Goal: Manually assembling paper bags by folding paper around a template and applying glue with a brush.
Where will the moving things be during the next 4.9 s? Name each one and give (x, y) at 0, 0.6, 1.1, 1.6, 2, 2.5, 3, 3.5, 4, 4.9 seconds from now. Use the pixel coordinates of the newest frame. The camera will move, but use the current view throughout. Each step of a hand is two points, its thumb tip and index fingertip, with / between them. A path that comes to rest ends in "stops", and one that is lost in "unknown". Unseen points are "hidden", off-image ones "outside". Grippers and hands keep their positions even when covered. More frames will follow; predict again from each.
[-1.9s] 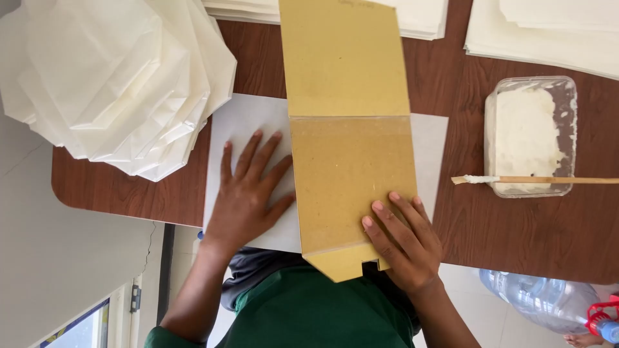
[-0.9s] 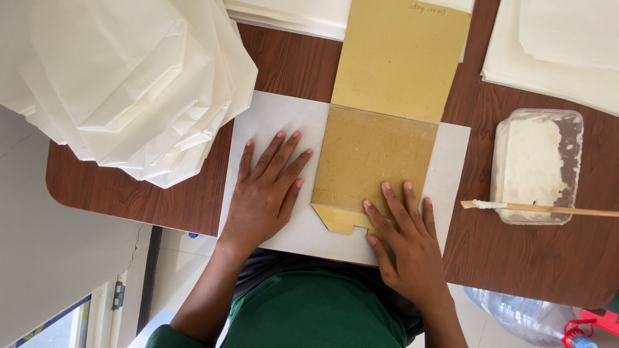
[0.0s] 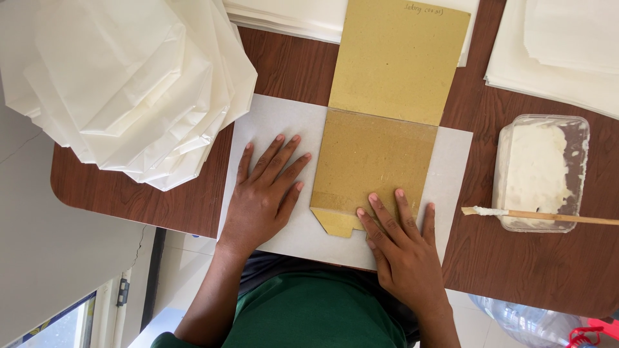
white paper sheet: (311, 180) (311, 180) (311, 180) (311, 180) (311, 180) (311, 180) (311, 180) (304, 190) (381, 198) (381, 197)
left hand: (300, 181)/(309, 155) (300, 180)/(309, 155) (299, 180)/(309, 155) (300, 181)/(309, 155) (300, 180)/(309, 155) (300, 182)/(308, 159) (261, 237)/(213, 205) (291, 248)/(288, 239) (358, 269)/(368, 266) (348, 208)/(373, 183)
right hand: (372, 240)/(359, 211) (369, 239)/(357, 211) (370, 240)/(357, 211) (368, 240)/(355, 209) (367, 241)/(355, 210) (368, 243)/(355, 211) (370, 248)/(360, 217) (371, 249)/(360, 219) (388, 248)/(374, 213) (382, 238)/(379, 209)

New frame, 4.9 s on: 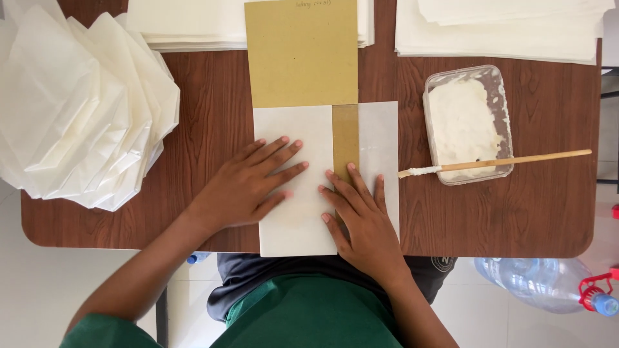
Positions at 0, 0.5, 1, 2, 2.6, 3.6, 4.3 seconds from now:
white paper sheet: (321, 178) (319, 180) (315, 178) (307, 186) (303, 184) (299, 182) (300, 180)
left hand: (288, 193)/(306, 166) (293, 163)/(312, 144) (292, 162)/(315, 135) (308, 176)/(311, 135) (308, 177)/(307, 133) (306, 176)/(308, 130) (287, 127)/(317, 115)
right hand: (326, 215)/(318, 189) (306, 234)/(305, 219) (260, 291)/(238, 251) (342, 233)/(342, 211) (344, 247)/(328, 243) (322, 211)/(318, 207) (295, 225)/(306, 170)

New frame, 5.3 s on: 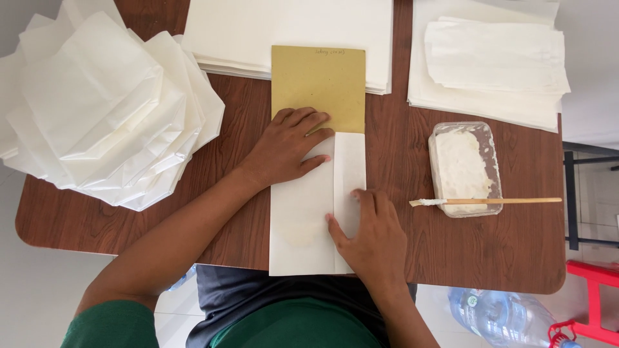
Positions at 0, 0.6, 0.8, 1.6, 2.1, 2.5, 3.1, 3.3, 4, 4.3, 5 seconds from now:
left hand: (329, 155)/(328, 135) (330, 154)/(329, 133) (330, 155)/(330, 135) (332, 156)/(330, 138) (310, 139)/(334, 141) (303, 138)/(344, 130) (310, 140)/(333, 141) (310, 139)/(335, 133) (324, 150)/(338, 136) (324, 149)/(333, 142) (321, 146)/(329, 139)
right hand: (331, 216)/(355, 198) (405, 222)/(402, 235) (402, 218)/(399, 230) (375, 216)/(374, 220) (343, 217)/(344, 219) (347, 205)/(351, 178) (343, 206)/(343, 181) (340, 202)/(341, 179) (325, 200)/(348, 176) (346, 191)/(343, 180) (323, 291)/(332, 235)

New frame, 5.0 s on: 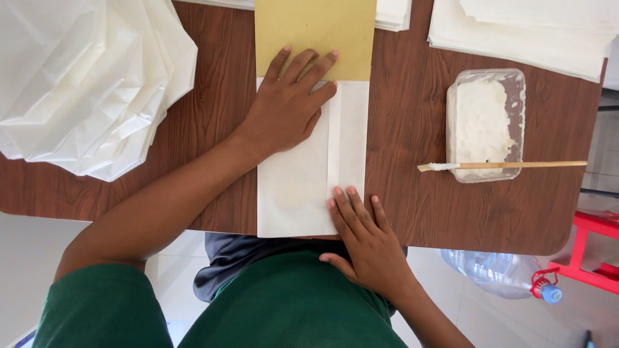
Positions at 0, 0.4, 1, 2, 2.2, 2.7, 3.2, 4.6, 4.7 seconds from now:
white paper sheet: (311, 159) (312, 160) (311, 162) (323, 176) (323, 178) (318, 180) (310, 161) (317, 158) (318, 160)
left hand: (318, 98)/(327, 90) (343, 117)/(329, 87) (315, 91)/(336, 67) (352, 161)/(363, 136) (353, 160)/(364, 135) (348, 147)/(352, 128) (309, 141)/(316, 111) (315, 187)/(324, 125) (316, 194)/(330, 132)
right hand: (318, 257)/(329, 201) (336, 250)/(336, 226) (348, 146)/(378, 100) (406, 131)/(417, 108) (406, 131)/(416, 108) (392, 133)/(407, 122) (353, 132)/(355, 139) (358, 130)/(361, 139) (358, 130)/(360, 138)

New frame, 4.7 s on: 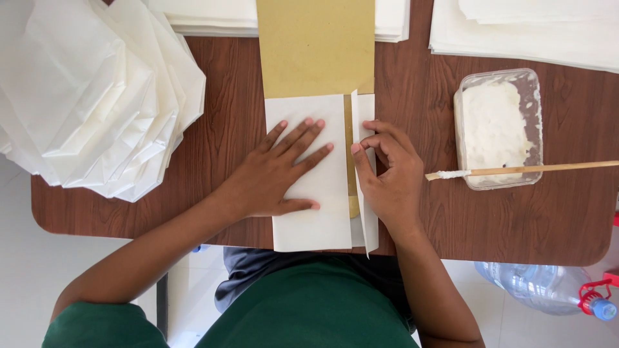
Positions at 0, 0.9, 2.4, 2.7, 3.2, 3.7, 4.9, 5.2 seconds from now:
left hand: (322, 207)/(333, 147) (329, 149)/(328, 86) (326, 134)/(338, 98) (326, 136)/(333, 105) (317, 119)/(331, 106) (320, 122)/(333, 105) (339, 130)/(328, 104) (335, 127)/(328, 105)
right hand: (358, 144)/(360, 152) (358, 139)/(359, 141) (341, 150)/(332, 147) (362, 161)/(332, 143) (321, 194)/(332, 147) (324, 290)/(318, 239) (343, 160)/(348, 127) (321, 216)/(325, 168)

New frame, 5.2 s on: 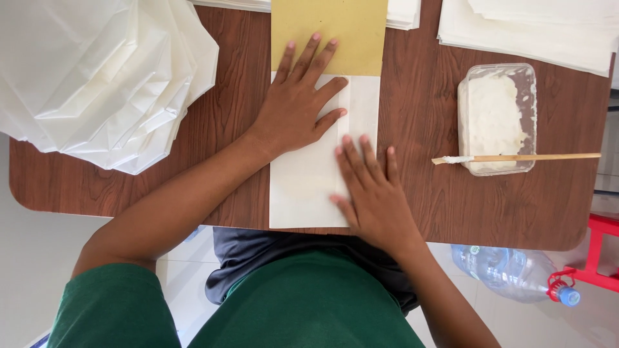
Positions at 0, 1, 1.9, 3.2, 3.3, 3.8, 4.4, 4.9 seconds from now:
white paper sheet: (322, 153) (323, 152) (323, 153) (329, 152) (329, 152) (329, 152) (351, 166) (386, 160)
wooden glue brush: (516, 158) (516, 158) (516, 158) (537, 160) (548, 165) (566, 171) (602, 193) outside
left hand: (347, 108)/(340, 85) (347, 110)/(343, 83) (336, 94)/(356, 59) (346, 118)/(342, 89) (346, 117)/(342, 89) (344, 114)/(343, 86) (400, 119)/(398, 106) (552, 135)/(591, 87)
right hand: (331, 195)/(337, 147) (341, 160)/(365, 113) (371, 218)/(378, 210) (579, 148)/(561, 155) (594, 155)/(570, 160) (618, 171)/(585, 169) outside/(617, 194) outside

